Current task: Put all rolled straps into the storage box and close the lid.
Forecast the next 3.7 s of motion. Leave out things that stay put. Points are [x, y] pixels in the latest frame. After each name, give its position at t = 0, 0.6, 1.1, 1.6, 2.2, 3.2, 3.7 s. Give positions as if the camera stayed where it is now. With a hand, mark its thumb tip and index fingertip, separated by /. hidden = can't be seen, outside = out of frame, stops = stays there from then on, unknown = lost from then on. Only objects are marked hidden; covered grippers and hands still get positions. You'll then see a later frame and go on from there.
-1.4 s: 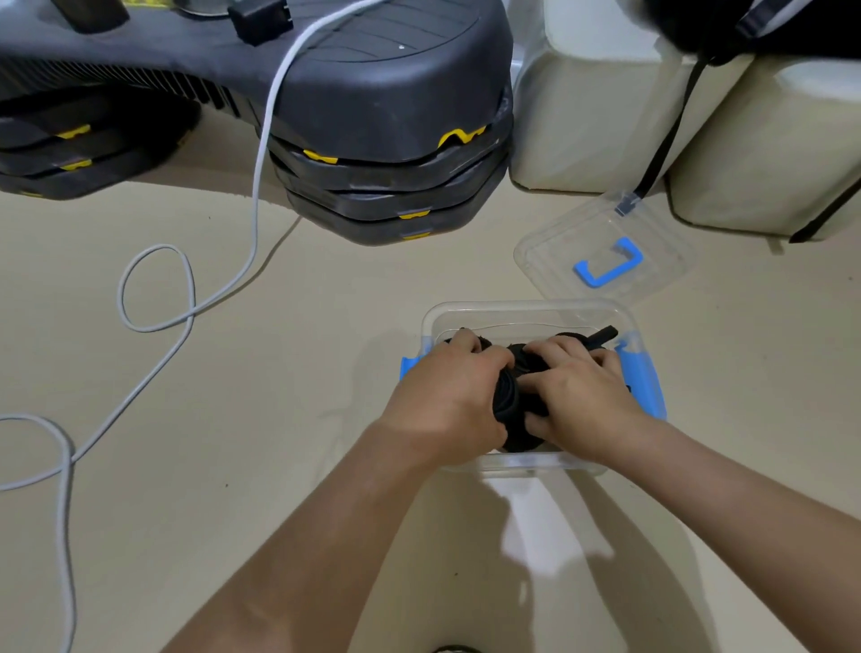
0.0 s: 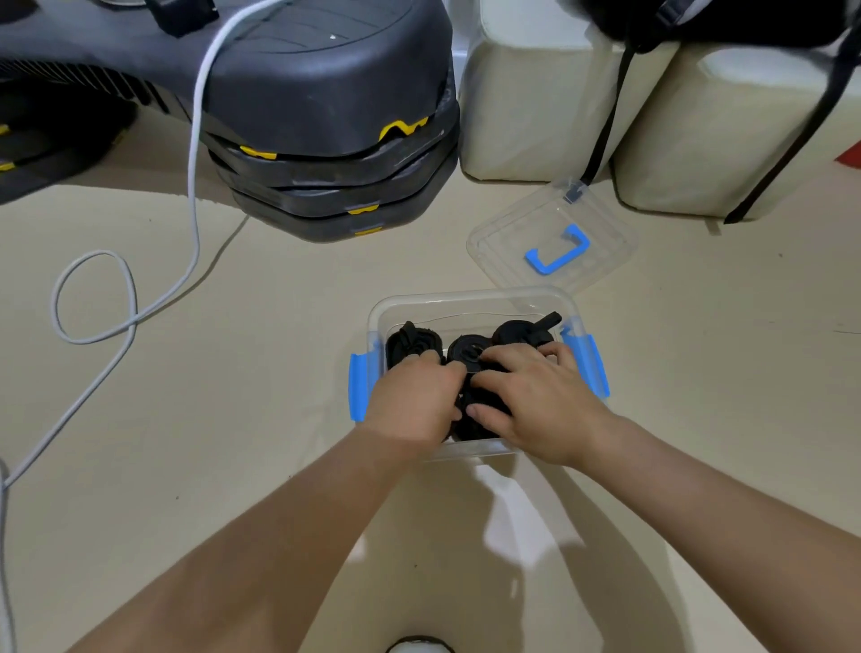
clear storage box with blue latches: [476, 373] [501, 390] [495, 402] stops
clear lid with blue handle: [552, 245] [552, 245] [552, 245] [548, 235] [559, 180] [505, 388] [502, 389]
left hand: [458, 398]/[453, 376] [406, 384]/[393, 362] [508, 246]/[518, 257] [506, 280]/[522, 273] [456, 194]/[463, 183] [416, 378]/[411, 363] [405, 377]/[404, 405]
right hand: [466, 402]/[469, 385] [582, 363]/[608, 381] [606, 272]/[604, 282] [558, 257]/[568, 278] [689, 165]/[652, 200] [588, 366]/[606, 375] [588, 370]/[605, 386]

